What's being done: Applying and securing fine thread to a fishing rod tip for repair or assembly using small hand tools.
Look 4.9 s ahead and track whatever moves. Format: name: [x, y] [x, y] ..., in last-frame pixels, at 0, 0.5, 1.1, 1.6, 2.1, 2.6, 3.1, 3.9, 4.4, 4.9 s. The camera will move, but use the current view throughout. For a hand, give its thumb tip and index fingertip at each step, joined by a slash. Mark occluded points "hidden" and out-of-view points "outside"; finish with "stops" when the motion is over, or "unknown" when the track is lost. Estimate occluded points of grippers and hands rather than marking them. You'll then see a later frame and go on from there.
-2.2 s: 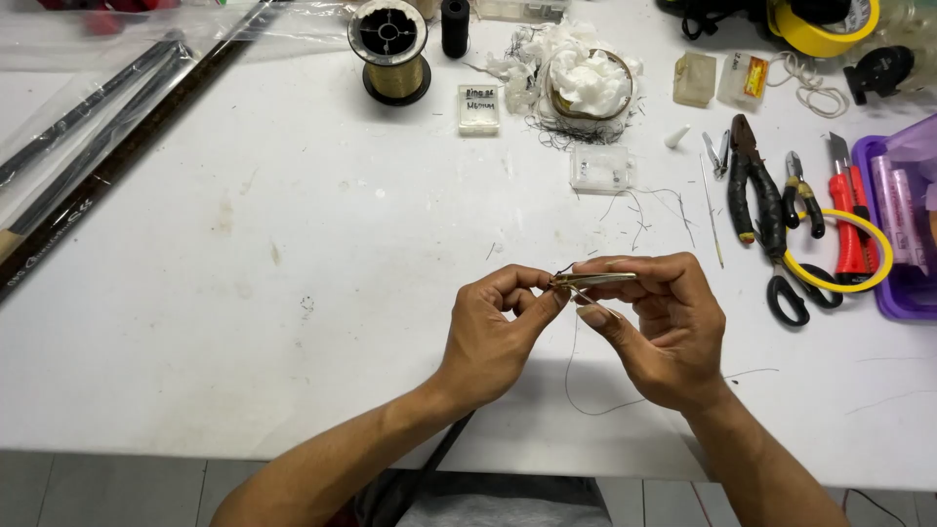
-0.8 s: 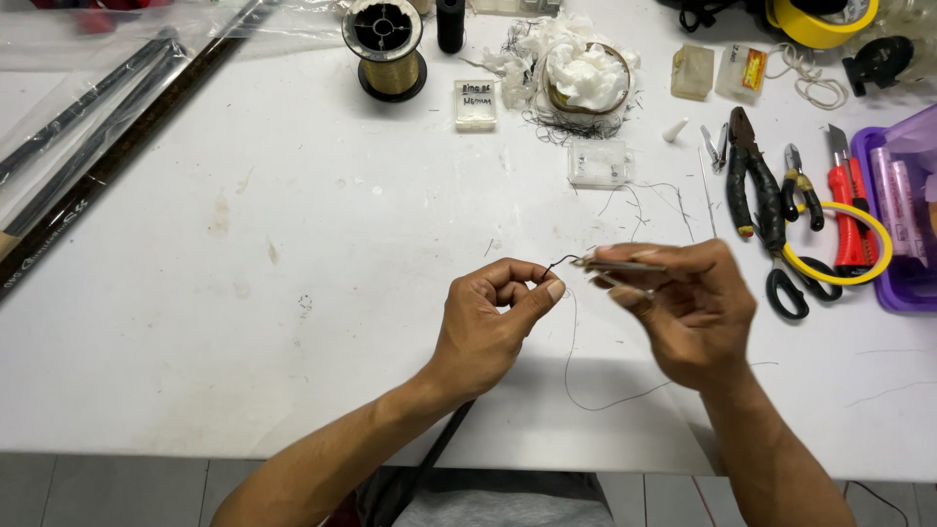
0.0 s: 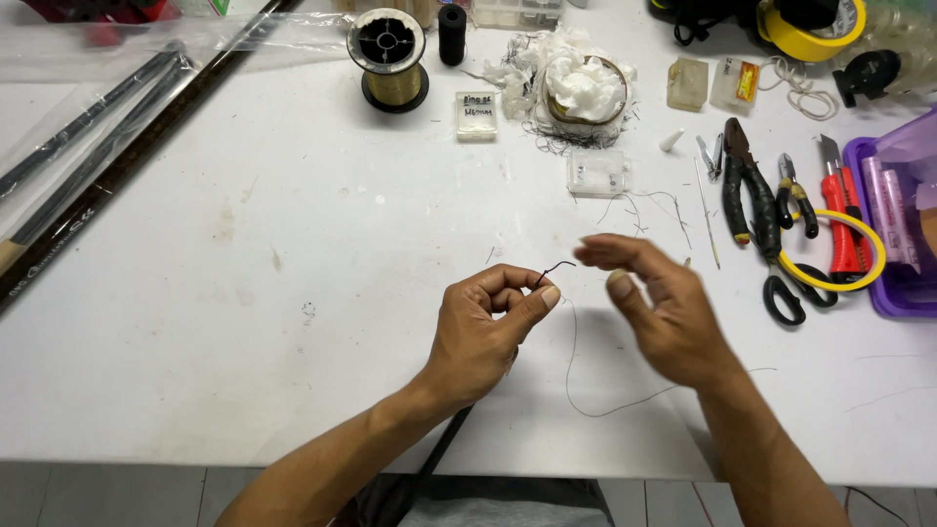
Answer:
black fishing rod tip section: [458, 420] [459, 418] [463, 408] [462, 408] [463, 414] [465, 414] [469, 415] [471, 435] [462, 438] [463, 430]
gold metal nail clipper: [650, 276] [674, 278] stops
fine dark thread: [584, 413] [581, 410] [581, 410] [581, 409] [583, 409] [583, 407] [585, 408] [589, 411] [594, 397] [597, 400]
left hand: [552, 291]/[549, 288] [551, 296]/[546, 288] [539, 296]/[529, 298] [536, 291]/[542, 293] [541, 298]/[553, 303] [543, 298]/[552, 289] [543, 298]/[553, 298] [564, 320]/[580, 327] [556, 309]/[569, 323] [553, 318]/[571, 321]
right hand: [610, 275]/[585, 241] [569, 302]/[565, 303] [587, 300]/[583, 306] [591, 298]/[589, 304] [593, 299]/[588, 305] [593, 299]/[591, 305] [590, 307]/[586, 308] [612, 287]/[588, 299] [579, 332]/[575, 329] [596, 312]/[594, 310]

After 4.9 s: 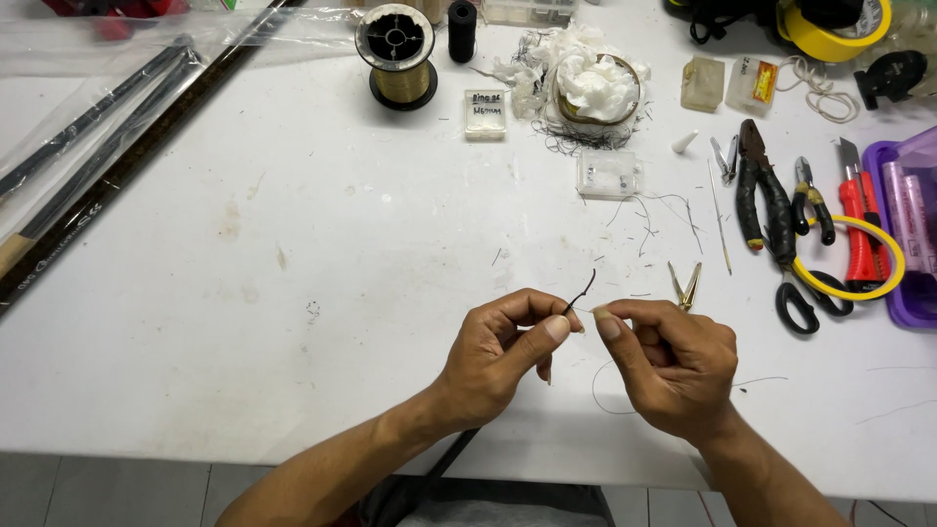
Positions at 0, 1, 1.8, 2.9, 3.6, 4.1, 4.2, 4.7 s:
black fishing rod tip section: [467, 436] [469, 434] [441, 470] [444, 465] [461, 445] stops
left hand: [561, 324]/[579, 327] [567, 326]/[562, 319] [563, 321]/[565, 295] [560, 326]/[568, 300] [560, 326]/[564, 318] [555, 322]/[572, 321] stops

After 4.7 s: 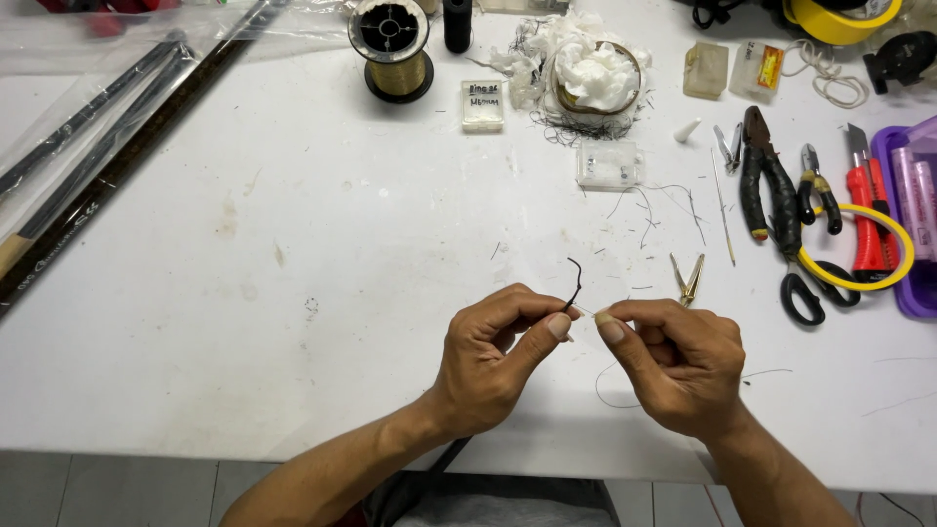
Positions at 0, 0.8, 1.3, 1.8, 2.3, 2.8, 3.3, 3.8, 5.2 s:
black fishing rod tip section: [458, 445] [438, 471] [437, 470] [442, 462] [443, 461] [464, 433] [466, 425] stops
left hand: [562, 323]/[576, 318] [557, 318]/[564, 295] [553, 318]/[562, 296] [553, 317]/[561, 295] [551, 318]/[558, 297] [551, 314]/[557, 303] [547, 308]/[560, 304] [549, 307]/[565, 314] [542, 305]/[558, 311]
right hand: [606, 323]/[603, 323] [604, 328]/[604, 329] [610, 319]/[608, 323] [611, 318]/[609, 322] [607, 319]/[606, 322] [582, 329]/[581, 329] [592, 321]/[590, 313] [596, 318]/[597, 310] [603, 313]/[606, 309]

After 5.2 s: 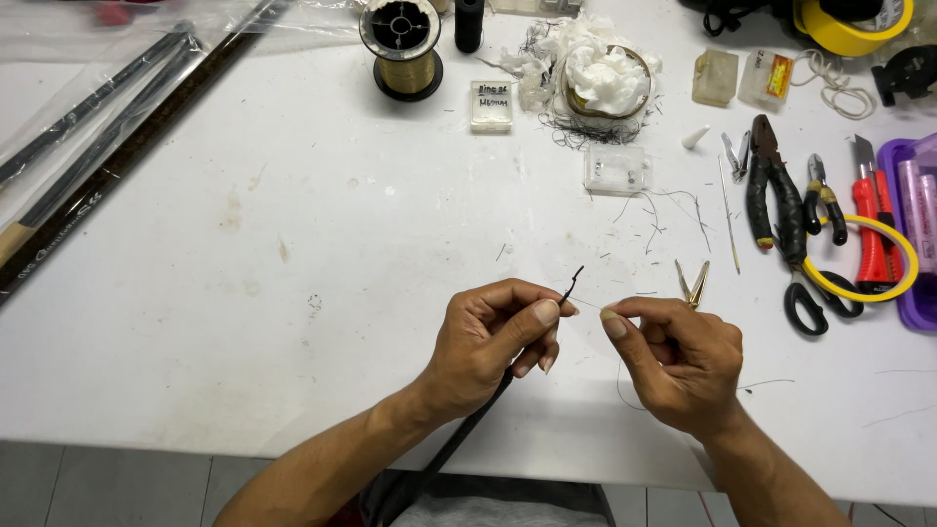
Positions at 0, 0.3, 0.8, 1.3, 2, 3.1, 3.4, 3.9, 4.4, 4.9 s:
black fishing rod tip section: [470, 423] [470, 424] [472, 421] [473, 421] [474, 429] [466, 433] [464, 435] [464, 434] [455, 428] [450, 426]
fine dark thread: [628, 404] [629, 405] [631, 401] [632, 398] [629, 394] [735, 397] [737, 398] [738, 400] [650, 402] [648, 406]
left hand: [551, 308]/[566, 315] [561, 322]/[550, 311] [552, 309]/[569, 317] [563, 322]/[557, 320] [561, 312]/[584, 327] [565, 312]/[576, 317] [573, 323]/[569, 299] [571, 314]/[576, 305] [549, 304]/[546, 311] [545, 302]/[542, 309]
right hand: [611, 318]/[614, 314] [611, 318]/[614, 314] [612, 318]/[615, 314] [609, 318]/[612, 313] [605, 323]/[608, 318] [594, 324]/[591, 318] [591, 327]/[589, 321] [590, 330]/[586, 326] [733, 202]/[739, 199] [740, 216]/[750, 243]

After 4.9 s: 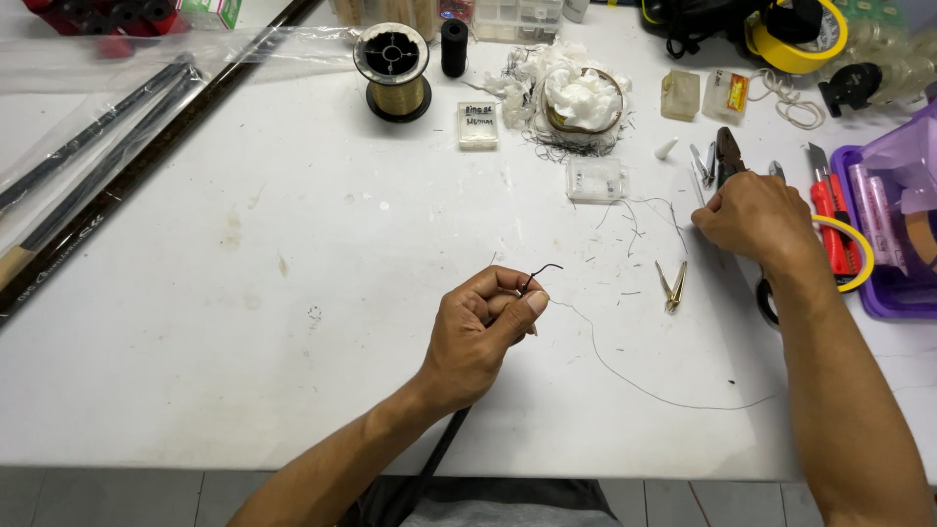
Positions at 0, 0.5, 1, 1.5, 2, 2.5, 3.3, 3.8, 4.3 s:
black fishing rod tip section: [455, 420] [457, 416] [459, 416] [459, 416] [458, 418] [446, 433] stops
thin metal applicator needle: [703, 208] [644, 193] [642, 205] [638, 204] [635, 205] [616, 287] [573, 300] stops
fine dark thread: [640, 389] [634, 385] [632, 382] [632, 383] [629, 384] [622, 377] stops
right hand: [714, 218]/[725, 243] [653, 208]/[649, 199] [631, 202]/[637, 207] [628, 202]/[636, 207] [630, 202]/[636, 207] [658, 308]/[671, 309] [608, 318]/[618, 320] stops

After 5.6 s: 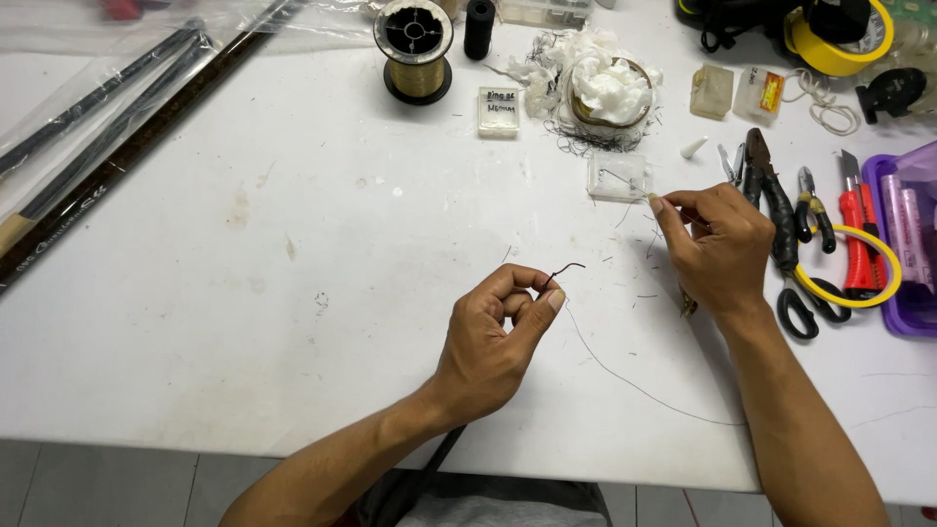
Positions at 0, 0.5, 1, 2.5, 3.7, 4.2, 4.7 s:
thin metal applicator needle: [662, 203] [647, 328] [623, 321] [784, 183] [719, 133] stops
fine dark thread: [643, 391] [639, 389] [637, 388] [650, 399] [655, 405] [653, 401] [650, 397]
right hand: [659, 196]/[666, 204] [655, 324]/[673, 329] [630, 321]/[648, 322] [780, 184]/[783, 200] [718, 133]/[718, 156] [677, 277]/[696, 285] [682, 277]/[698, 306]

